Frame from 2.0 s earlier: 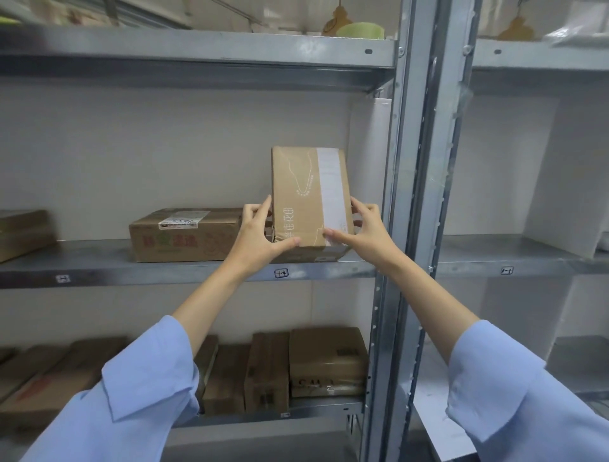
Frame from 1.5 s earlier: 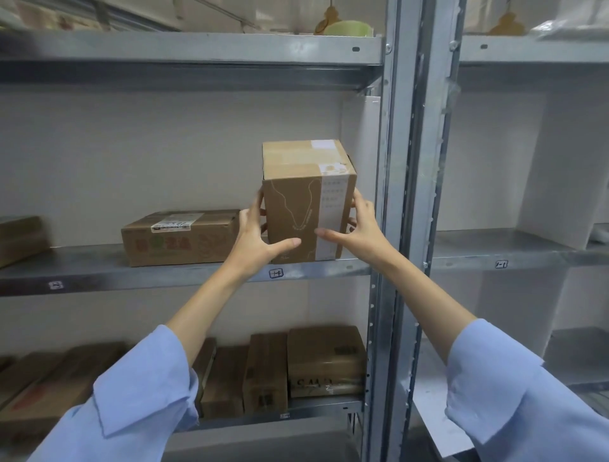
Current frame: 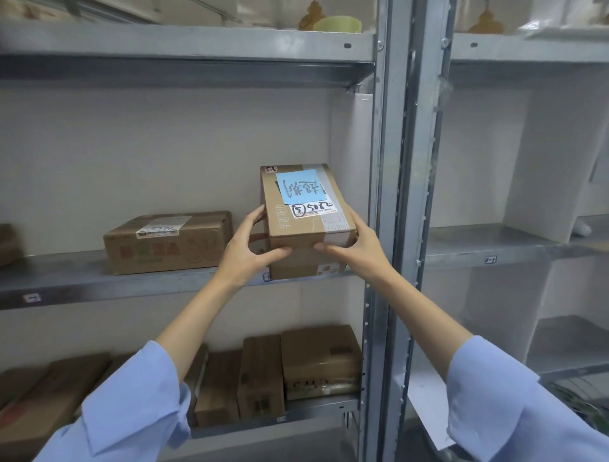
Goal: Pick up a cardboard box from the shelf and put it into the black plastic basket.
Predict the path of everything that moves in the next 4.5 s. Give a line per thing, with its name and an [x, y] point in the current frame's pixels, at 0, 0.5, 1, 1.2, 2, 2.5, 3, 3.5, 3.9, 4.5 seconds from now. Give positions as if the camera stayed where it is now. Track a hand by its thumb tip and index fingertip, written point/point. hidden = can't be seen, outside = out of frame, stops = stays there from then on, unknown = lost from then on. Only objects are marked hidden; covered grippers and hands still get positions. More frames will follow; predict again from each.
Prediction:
cardboard box with white tape and blue note: [306, 219] [310, 244] [307, 287] [308, 292] [399, 309] outside hidden hidden hidden hidden
left hand: [291, 249]/[267, 206] [265, 262]/[260, 216] [236, 290]/[242, 226] [236, 301]/[227, 243] [310, 332]/[304, 272] [482, 384]/[489, 304] unknown
right hand: [314, 244]/[333, 204] [323, 277]/[342, 226] [348, 326]/[382, 260] [376, 329]/[426, 277] [478, 376]/[537, 309] outside unknown

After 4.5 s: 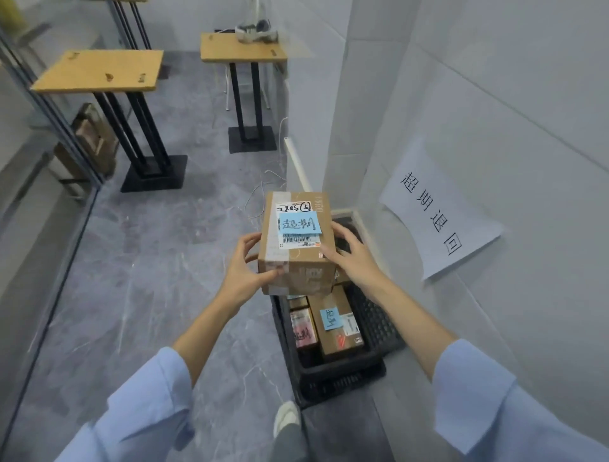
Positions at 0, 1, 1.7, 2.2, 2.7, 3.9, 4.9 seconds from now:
cardboard box with white tape and blue note: [297, 241] [305, 254] [299, 268] [301, 270] [301, 270] hidden hidden
left hand: [285, 266]/[264, 233] [295, 263]/[286, 245] [283, 265]/[274, 250] [277, 248]/[263, 236] [187, 210]/[152, 187] unknown
right hand: [319, 244]/[330, 222] [310, 282]/[326, 250] [309, 297]/[317, 262] [304, 259]/[308, 240] [234, 200]/[232, 170] unknown

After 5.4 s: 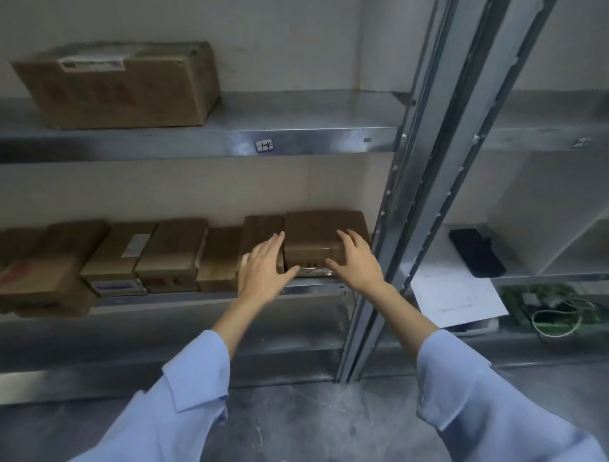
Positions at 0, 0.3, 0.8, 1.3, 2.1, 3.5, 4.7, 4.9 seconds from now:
wide cardboard box with white handwritten label: [322, 241] [322, 241] [322, 241] [322, 241] [313, 239] [296, 232] stops
left hand: [298, 261]/[280, 227] [301, 259]/[287, 227] [299, 263]/[293, 233] [286, 264]/[281, 233] [290, 254]/[273, 226] [266, 259]/[236, 223] [268, 267]/[231, 227] [268, 270]/[236, 231]
right hand: [326, 258]/[340, 228] [328, 252]/[339, 223] [329, 260]/[341, 232] [317, 261]/[330, 235] [324, 256]/[350, 224] [325, 252]/[353, 218] [330, 257]/[366, 207] [327, 266]/[356, 214]

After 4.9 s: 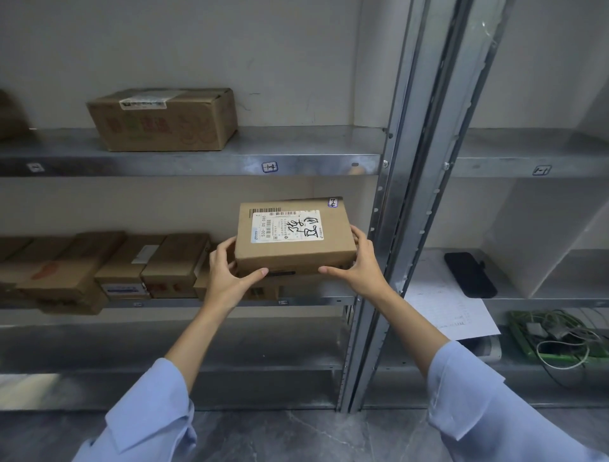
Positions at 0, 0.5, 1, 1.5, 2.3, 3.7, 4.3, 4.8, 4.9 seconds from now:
wide cardboard box with white handwritten label: [294, 236] [292, 240] [288, 249] [303, 225] [310, 242] [316, 250] stops
narrow cardboard box with blue note: [263, 289] [263, 289] [263, 289] [263, 289] [263, 289] [263, 289] [283, 278] [289, 272] [288, 266]
left hand: [266, 271]/[241, 236] [265, 278]/[239, 238] [259, 282]/[235, 244] [282, 254]/[261, 223] [291, 266]/[278, 236] [245, 278]/[232, 253] [245, 281]/[236, 253] [242, 282]/[232, 247] [241, 278]/[228, 242]
right hand: [318, 270]/[346, 227] [315, 274]/[347, 223] [310, 281]/[340, 236] [319, 251]/[348, 206] [321, 261]/[346, 234] [247, 267]/[258, 247] [251, 277]/[274, 253] [249, 275]/[276, 254] [248, 270]/[280, 248]

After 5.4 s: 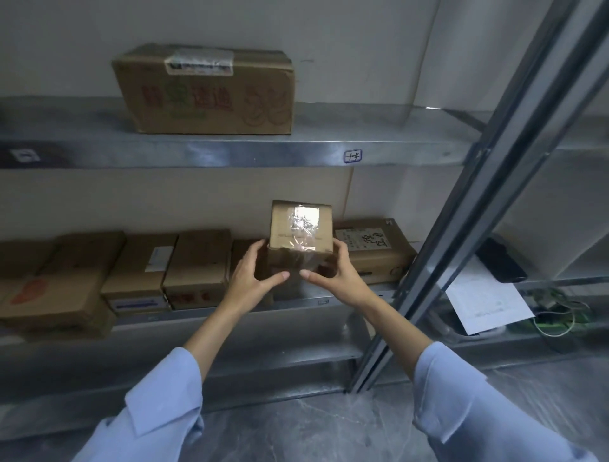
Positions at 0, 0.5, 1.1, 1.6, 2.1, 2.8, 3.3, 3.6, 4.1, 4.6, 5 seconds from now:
narrow cardboard box with blue note: [301, 235] [295, 242] [331, 244] [382, 278] [608, 388] hidden hidden hidden hidden hidden hidden
left hand: [291, 272]/[267, 241] [295, 282]/[265, 233] [300, 271]/[298, 231] [352, 272]/[354, 221] [539, 361]/[556, 317] unknown
right hand: [302, 277]/[324, 243] [293, 284]/[321, 230] [334, 284]/[355, 233] [402, 322]/[419, 269] outside unknown

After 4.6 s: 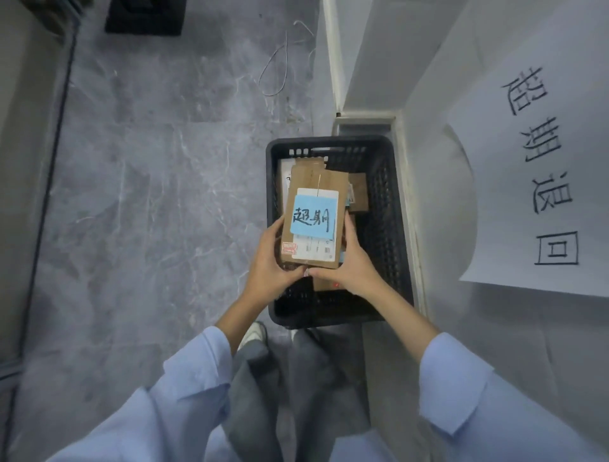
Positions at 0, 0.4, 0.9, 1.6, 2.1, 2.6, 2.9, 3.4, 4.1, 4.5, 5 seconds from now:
narrow cardboard box with blue note: [314, 217] [324, 251] [317, 265] [298, 260] [299, 265] [299, 265] hidden hidden hidden hidden hidden
left hand: [317, 265]/[289, 219] [320, 295]/[300, 254] [290, 274]/[278, 246] [266, 273]/[250, 247] [248, 264]/[227, 235] outside unknown
right hand: [307, 273]/[339, 211] [314, 297]/[348, 238] [314, 302]/[343, 254] [303, 294]/[318, 251] [273, 267]/[295, 225] outside unknown

